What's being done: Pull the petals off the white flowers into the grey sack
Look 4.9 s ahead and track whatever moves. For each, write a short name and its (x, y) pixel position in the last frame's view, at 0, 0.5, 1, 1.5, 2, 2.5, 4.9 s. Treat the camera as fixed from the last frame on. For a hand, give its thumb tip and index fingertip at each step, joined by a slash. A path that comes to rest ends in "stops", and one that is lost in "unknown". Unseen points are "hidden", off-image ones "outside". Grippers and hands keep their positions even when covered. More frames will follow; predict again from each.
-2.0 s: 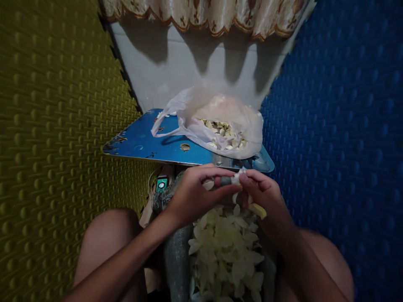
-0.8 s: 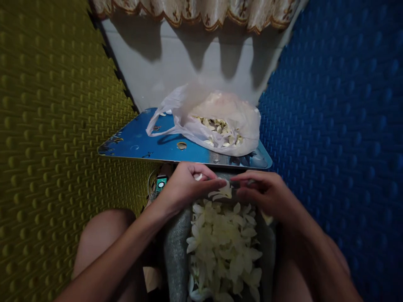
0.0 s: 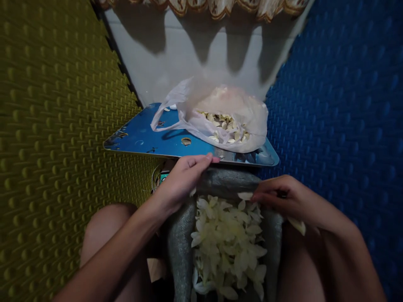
white flower bud: (193, 192) (220, 173) (221, 178) (227, 182) (214, 174) (219, 176) hidden
pale yellow flower bud: (298, 226) (281, 224) (265, 223) (274, 215) (273, 215) (280, 212) (284, 228)
left hand: (217, 159)/(224, 161) (232, 175)/(229, 161) (233, 188)/(239, 169) (228, 174)/(231, 175) (220, 167)/(214, 155) (224, 173)/(214, 159) (149, 224)/(151, 225)
right hand: (252, 200)/(252, 206) (226, 192)/(222, 185) (230, 192)/(232, 194) (240, 179)/(239, 184) (238, 182)/(244, 188) (248, 173)/(260, 180) (247, 194)/(250, 201)

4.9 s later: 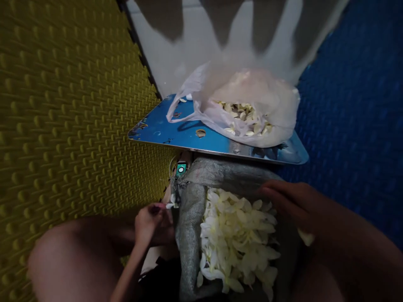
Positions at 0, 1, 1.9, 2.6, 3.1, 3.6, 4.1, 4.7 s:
pale yellow flower bud: (306, 237) hidden hidden (261, 172) (270, 184) (280, 179) (283, 179) (278, 189)
white flower with loose petals: (171, 204) (240, 182) (242, 171) (244, 179) (247, 192) (248, 186) (218, 161) (244, 183)
left hand: (165, 208)/(167, 208) (240, 180)/(240, 174) (240, 172)/(238, 171) (245, 176)/(238, 150) (248, 190)/(240, 167) (251, 186)/(250, 178) (220, 153)/(218, 153) (253, 190)/(226, 164)
right hand: (263, 193)/(266, 202) (251, 173)/(272, 170) (264, 161)/(257, 157) (262, 166)/(250, 180) (244, 178)/(238, 172) (247, 180)/(263, 168) (249, 171)/(252, 165) (244, 183)/(250, 189)

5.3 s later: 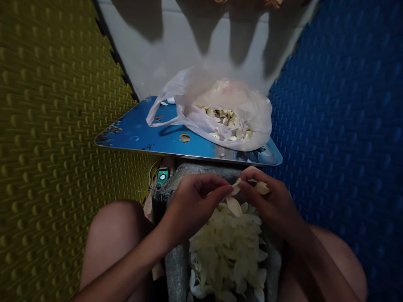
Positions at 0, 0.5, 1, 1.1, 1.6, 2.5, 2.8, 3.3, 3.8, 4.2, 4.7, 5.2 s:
pale yellow flower bud: (261, 188) (263, 187) (253, 191) (253, 190) (259, 185) (261, 190) (264, 186) (274, 192) (272, 195) (310, 189) (272, 203) (297, 193)
white flower with loose petals: (234, 196) (233, 194) (226, 186) (228, 190) (227, 190) (226, 187) (217, 182) (228, 190) (226, 196) (210, 182) (236, 188) (242, 194)
left hand: (234, 188)/(233, 191) (232, 189)/(228, 189) (212, 181)/(222, 183) (213, 183)/(224, 190) (215, 185)/(221, 189) (228, 184)/(224, 181) (219, 175)/(220, 175) (226, 182)/(223, 184) (228, 181)/(227, 191) (219, 163)/(217, 178) (241, 190)/(242, 202) (224, 191)/(219, 204)
right hand: (239, 182)/(236, 188) (239, 177)/(234, 186) (229, 185)/(229, 190) (230, 186)/(230, 196) (234, 175)/(229, 172) (233, 178)/(235, 175) (231, 185)/(232, 184) (241, 178)/(241, 190) (241, 187)/(234, 187) (274, 170)/(267, 176) (238, 185)/(230, 188) (266, 175)/(261, 185)

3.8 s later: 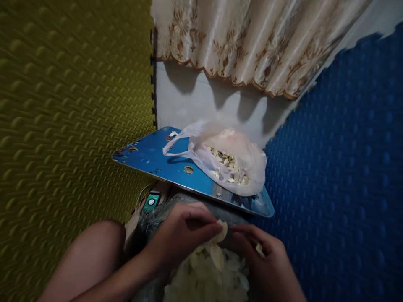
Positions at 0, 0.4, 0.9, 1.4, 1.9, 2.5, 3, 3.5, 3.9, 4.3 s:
pale yellow flower bud: (260, 249) (291, 249) (259, 258) (281, 251) (296, 259) (261, 256) (255, 247) (253, 251) (257, 263) (265, 266)
white flower with loose petals: (219, 241) (206, 223) (228, 234) (233, 242) (256, 252) (231, 251) (222, 238) (225, 244) (223, 252) hidden
left hand: (223, 226)/(220, 236) (217, 206)/(213, 219) (233, 237)/(232, 251) (217, 235)/(210, 249) (227, 254)/(231, 241) (235, 259)/(235, 254) (201, 207)/(199, 212) (226, 248)/(222, 243) (217, 247)/(217, 247) (212, 233)/(219, 220)
right hand: (232, 234)/(227, 232) (262, 224)/(257, 228) (230, 232)/(223, 233) (255, 227)/(251, 236) (264, 230)/(258, 237) (230, 248)/(241, 261) (233, 226)/(229, 235) (227, 236)/(238, 252) (228, 267)/(226, 253) (230, 248)/(222, 243)

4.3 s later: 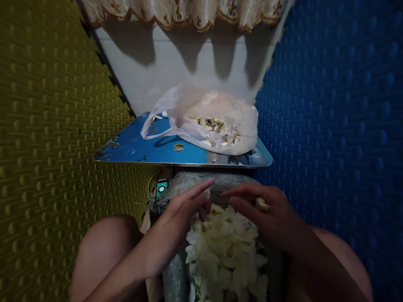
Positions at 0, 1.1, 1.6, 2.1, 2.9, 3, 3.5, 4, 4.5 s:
pale yellow flower bud: (262, 204) (287, 194) (264, 190) (231, 198) hidden hidden hidden hidden hidden
open white flower: hidden hidden hidden hidden (214, 210) (211, 212) (200, 211) (218, 200) (212, 204)
left hand: (205, 192)/(213, 180) (198, 182)/(200, 188) (208, 213)/(212, 209) (203, 240)/(204, 238) (209, 212)/(206, 205) (210, 213)/(207, 202) (197, 203)/(203, 205) (189, 193)/(194, 199) (206, 206)/(211, 204)
right hand: (226, 199)/(219, 198) (241, 194)/(241, 200) (240, 186)/(239, 182) (227, 201)/(217, 192) (209, 202)/(208, 217) (210, 200)/(206, 217) (214, 209)/(212, 191) (220, 192)/(219, 195) (212, 201)/(212, 204)

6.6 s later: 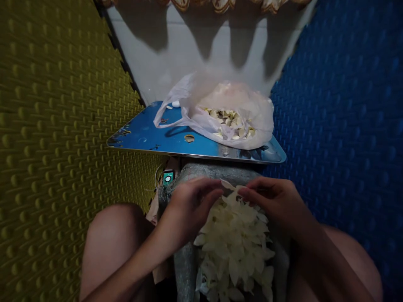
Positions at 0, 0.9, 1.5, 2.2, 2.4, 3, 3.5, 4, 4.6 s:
open white flower: (232, 192) (236, 205) hidden hidden hidden hidden hidden hidden hidden
closed cream flower bud: hidden hidden hidden (263, 181) (246, 174) (255, 177) (247, 184) (250, 187) (259, 168)
left hand: (220, 197)/(226, 187) (227, 214)/(231, 201) (229, 124)/(231, 125) (237, 179)/(245, 186) (228, 178)/(233, 184) (251, 180)/(246, 179) (244, 176)/(238, 179) (253, 214)/(248, 223) (253, 186)/(255, 179)
right hand: (237, 189)/(240, 197) (241, 203)/(242, 205) (267, 167)/(255, 183) (255, 177)/(262, 188) (246, 178)/(242, 178) (247, 178)/(254, 183) (250, 184)/(247, 180) (246, 174)/(249, 189) (258, 166)/(255, 166)

